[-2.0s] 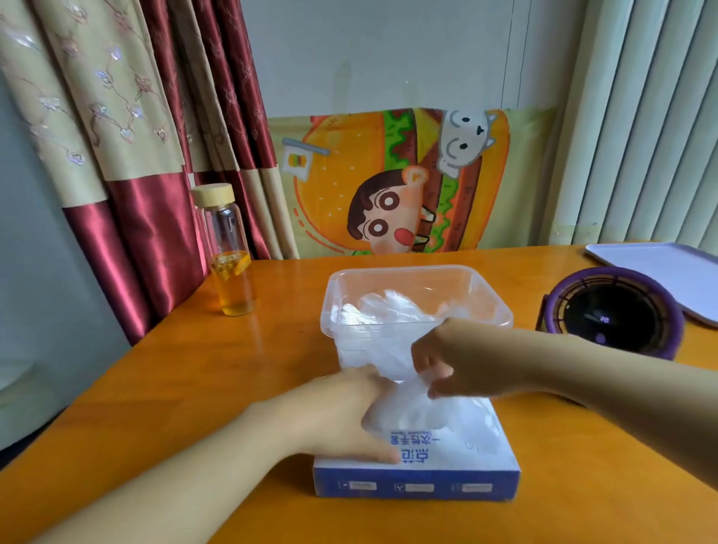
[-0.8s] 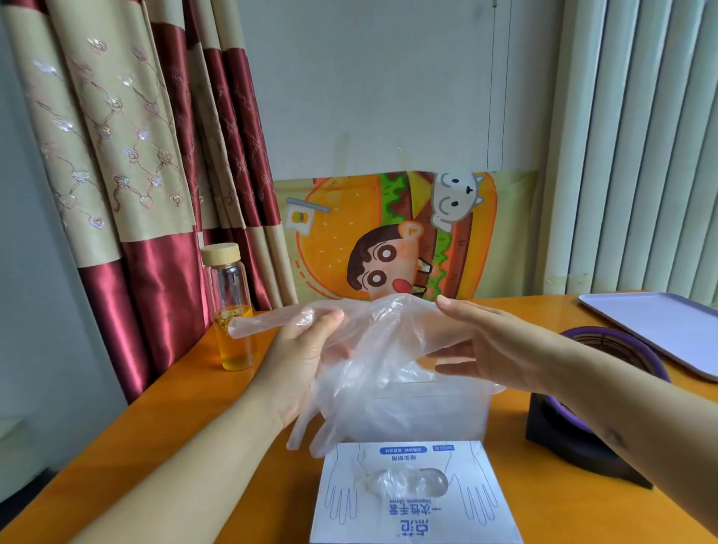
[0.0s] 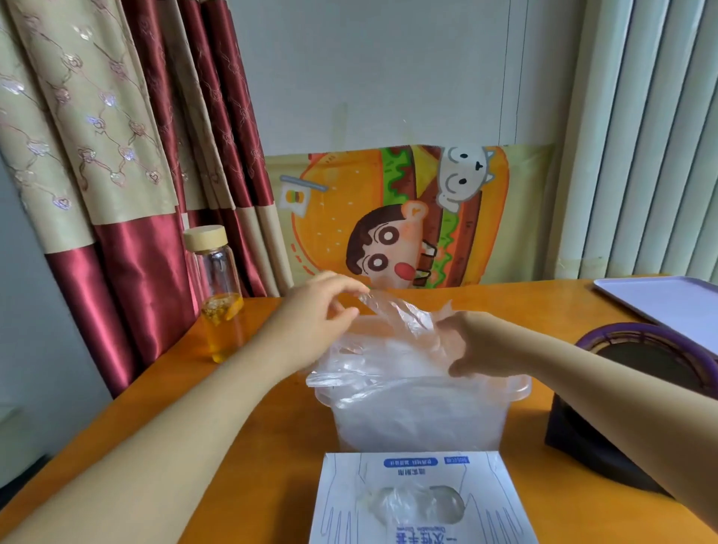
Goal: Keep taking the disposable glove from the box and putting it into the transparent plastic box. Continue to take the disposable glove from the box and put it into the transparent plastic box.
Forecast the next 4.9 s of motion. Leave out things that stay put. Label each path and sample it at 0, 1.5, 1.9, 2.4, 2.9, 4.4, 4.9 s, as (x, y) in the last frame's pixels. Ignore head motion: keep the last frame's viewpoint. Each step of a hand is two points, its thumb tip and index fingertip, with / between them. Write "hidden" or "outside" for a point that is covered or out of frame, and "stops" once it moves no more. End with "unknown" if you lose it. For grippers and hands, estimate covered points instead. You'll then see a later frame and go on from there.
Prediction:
clear disposable plastic glove: (381, 342) (405, 388) hidden hidden hidden hidden hidden
clear disposable plastic glove: hidden (409, 502) (424, 459) (433, 361) (401, 387) (420, 372) (411, 377)
left hand: (356, 304)/(368, 282) outside/(406, 458) outside/(400, 471) (404, 538)/(386, 419) (410, 329)/(318, 247) (395, 367)/(409, 359) (359, 375)/(399, 383)
right hand: (444, 367)/(432, 321) (405, 497)/(403, 487) (406, 392)/(403, 391) (462, 264)/(463, 285) (425, 375)/(405, 357) (465, 337)/(439, 320) (447, 396)/(423, 366)

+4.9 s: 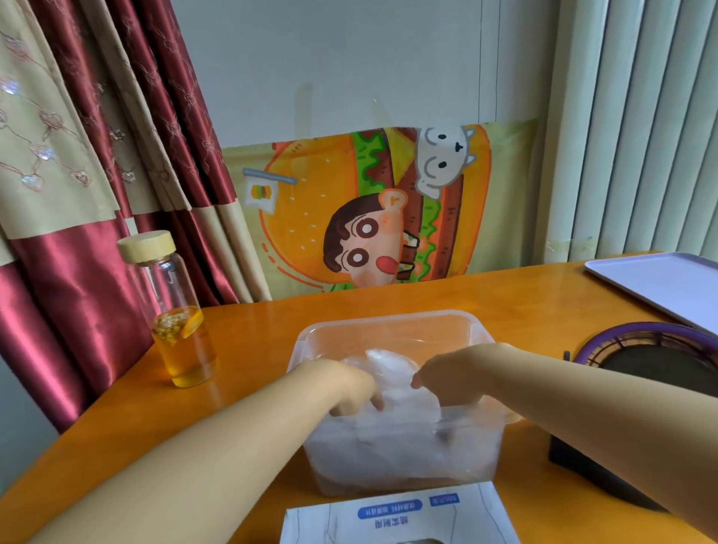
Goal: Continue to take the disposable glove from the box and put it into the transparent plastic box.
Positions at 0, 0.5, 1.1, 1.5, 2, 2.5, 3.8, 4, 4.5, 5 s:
clear disposable plastic glove: (395, 390) (383, 392) (386, 420) hidden hidden hidden hidden hidden hidden hidden
clear disposable plastic glove: hidden hidden outside outside outside (394, 455) (396, 388) (403, 386) (399, 393) (388, 429)
blue and white glove box: (399, 525) (399, 525) outside outside outside outside stops
left hand: (334, 395)/(382, 398) (340, 398)/(359, 364) outside/(386, 515) outside/(382, 512) outside/(393, 516) (371, 481)/(318, 320) (403, 367)/(415, 343) (372, 409)/(389, 359) (375, 416)/(375, 363) (348, 498)/(361, 451)
right hand: (436, 412)/(408, 376) (430, 425)/(403, 366) outside outside (383, 465)/(375, 462) (410, 386)/(385, 394) (431, 398)/(427, 351) (448, 393)/(442, 371) (432, 388)/(432, 346) outside

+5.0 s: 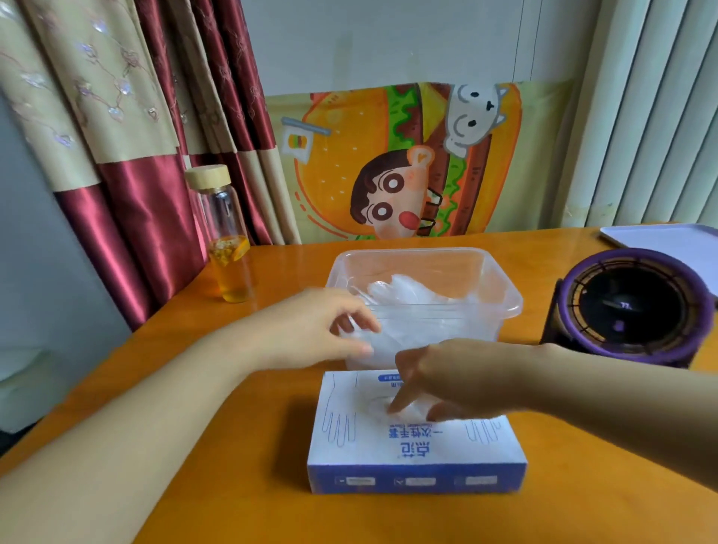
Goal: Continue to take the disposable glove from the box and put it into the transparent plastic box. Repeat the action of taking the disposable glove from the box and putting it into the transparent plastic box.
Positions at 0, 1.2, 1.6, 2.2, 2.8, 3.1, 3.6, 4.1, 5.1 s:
clear disposable plastic glove: (402, 408) (393, 282) (405, 272) (401, 260) (414, 303) (415, 304) (398, 294) stops
left hand: (377, 349)/(388, 325) (384, 325)/(386, 271) (394, 254)/(396, 254) (367, 239)/(358, 222) (386, 325)/(391, 311) (384, 326)/(376, 323) (363, 272)/(374, 263) (379, 448)/(399, 370) (383, 455)/(398, 375)
right hand: (415, 413)/(371, 399) (429, 220)/(425, 234) (449, 229)/(447, 233) (444, 271)/(435, 236) (451, 319)/(454, 299) (454, 315)/(450, 290) (411, 383)/(393, 382) (401, 419)/(390, 418) (401, 417)/(374, 406)

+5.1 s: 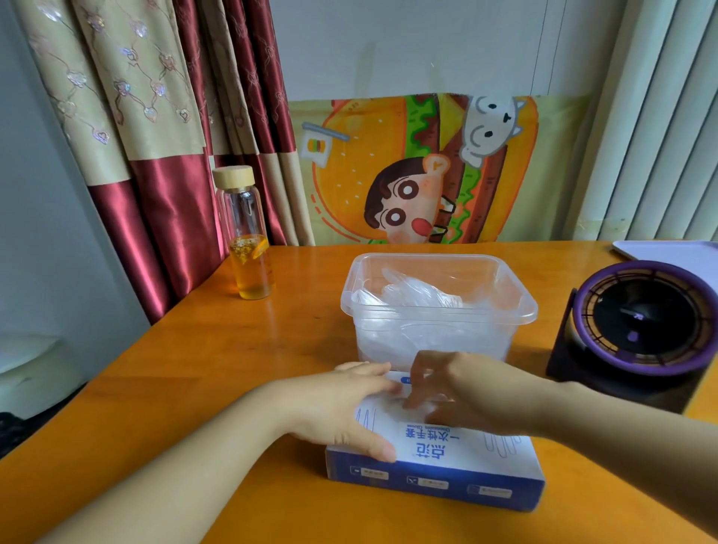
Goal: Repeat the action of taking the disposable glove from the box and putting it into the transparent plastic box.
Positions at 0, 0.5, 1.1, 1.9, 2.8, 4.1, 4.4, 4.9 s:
clear disposable plastic glove: (409, 404) (439, 362) (431, 294) (412, 264) (438, 298) (409, 290) (399, 293) (412, 296)
clear disposable plastic glove: hidden hidden hidden hidden hidden hidden (415, 409) (398, 406)
left hand: (399, 449)/(414, 374) (400, 464)/(418, 380) (425, 266)/(367, 214) (398, 227)/(373, 194) (418, 316)/(407, 319) (383, 268)/(393, 261) (365, 275)/(372, 274) (374, 436)/(394, 376)
right hand: (417, 414)/(391, 403) (427, 307)/(421, 311) (438, 304)/(421, 314) (437, 257)/(438, 239) (474, 288)/(464, 283) (440, 286)/(430, 275) (438, 381)/(415, 376) (407, 413)/(390, 408)

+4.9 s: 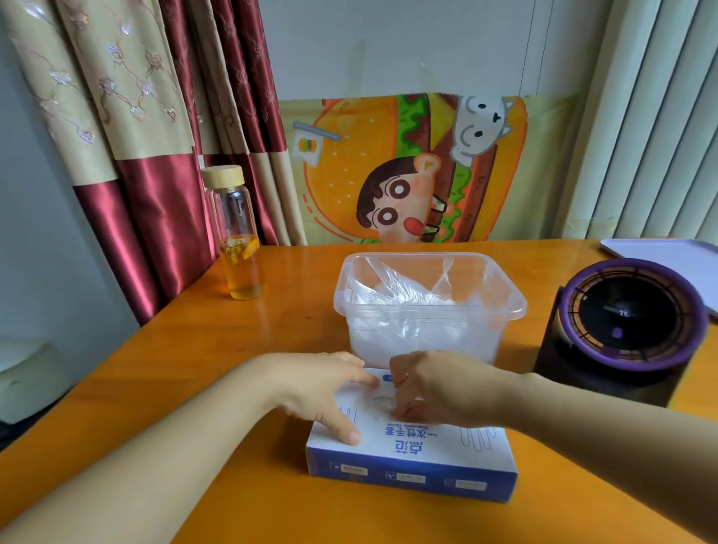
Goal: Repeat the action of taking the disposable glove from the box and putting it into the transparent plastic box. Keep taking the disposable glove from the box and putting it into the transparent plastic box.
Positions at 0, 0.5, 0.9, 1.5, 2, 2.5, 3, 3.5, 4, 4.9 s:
clear disposable plastic glove: (387, 404) (408, 402) (397, 406) (408, 314) (386, 303) (382, 280) (405, 282) (426, 299) (428, 307) (419, 303)
left hand: (364, 435)/(384, 374) (368, 443)/(389, 379) (369, 440)/(388, 374) (393, 328)/(378, 264) (367, 255)/(371, 270) (371, 235)/(373, 244) (320, 224)/(306, 211) (426, 315)/(413, 289) (402, 320)/(397, 318) (402, 313)/(396, 308)
right hand: (397, 411)/(380, 406) (398, 367)/(391, 361) (391, 403)/(391, 394) (436, 245)/(422, 269) (446, 240)/(436, 256) (395, 284)/(395, 243) (451, 291)/(451, 236) (439, 312)/(445, 277) (461, 306)/(458, 294) (439, 343)/(439, 302)

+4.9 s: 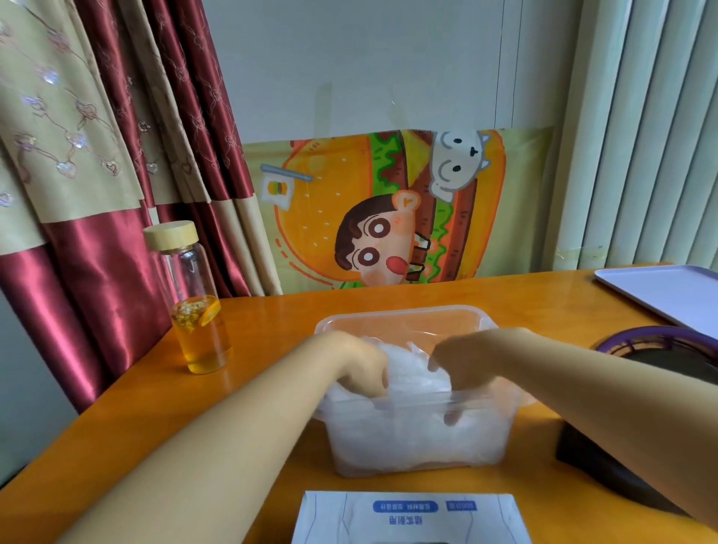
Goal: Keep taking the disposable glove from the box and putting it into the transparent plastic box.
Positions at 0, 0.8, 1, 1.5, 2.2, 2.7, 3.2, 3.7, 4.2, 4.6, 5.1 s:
clear disposable plastic glove: (409, 376) (388, 399) (388, 399) hidden hidden hidden hidden hidden hidden hidden hidden
clear disposable plastic glove: hidden outside outside outside (425, 400) (377, 332) (388, 326) (418, 378) (408, 371) (412, 377) (407, 377)
blue and white glove box: (409, 527) outside outside outside (387, 535) stops
left hand: (389, 397)/(382, 384) (371, 516)/(393, 504) (363, 521)/(389, 516) (369, 500)/(377, 527) (410, 346)/(420, 341) unknown
right hand: (438, 434)/(433, 369) outside outside (386, 462)/(384, 486) (453, 321)/(452, 327) (430, 325)/(416, 305) (437, 321)/(423, 274) (450, 354)/(431, 311) (432, 353)/(414, 345) (434, 374)/(417, 359) (448, 429)/(432, 372)

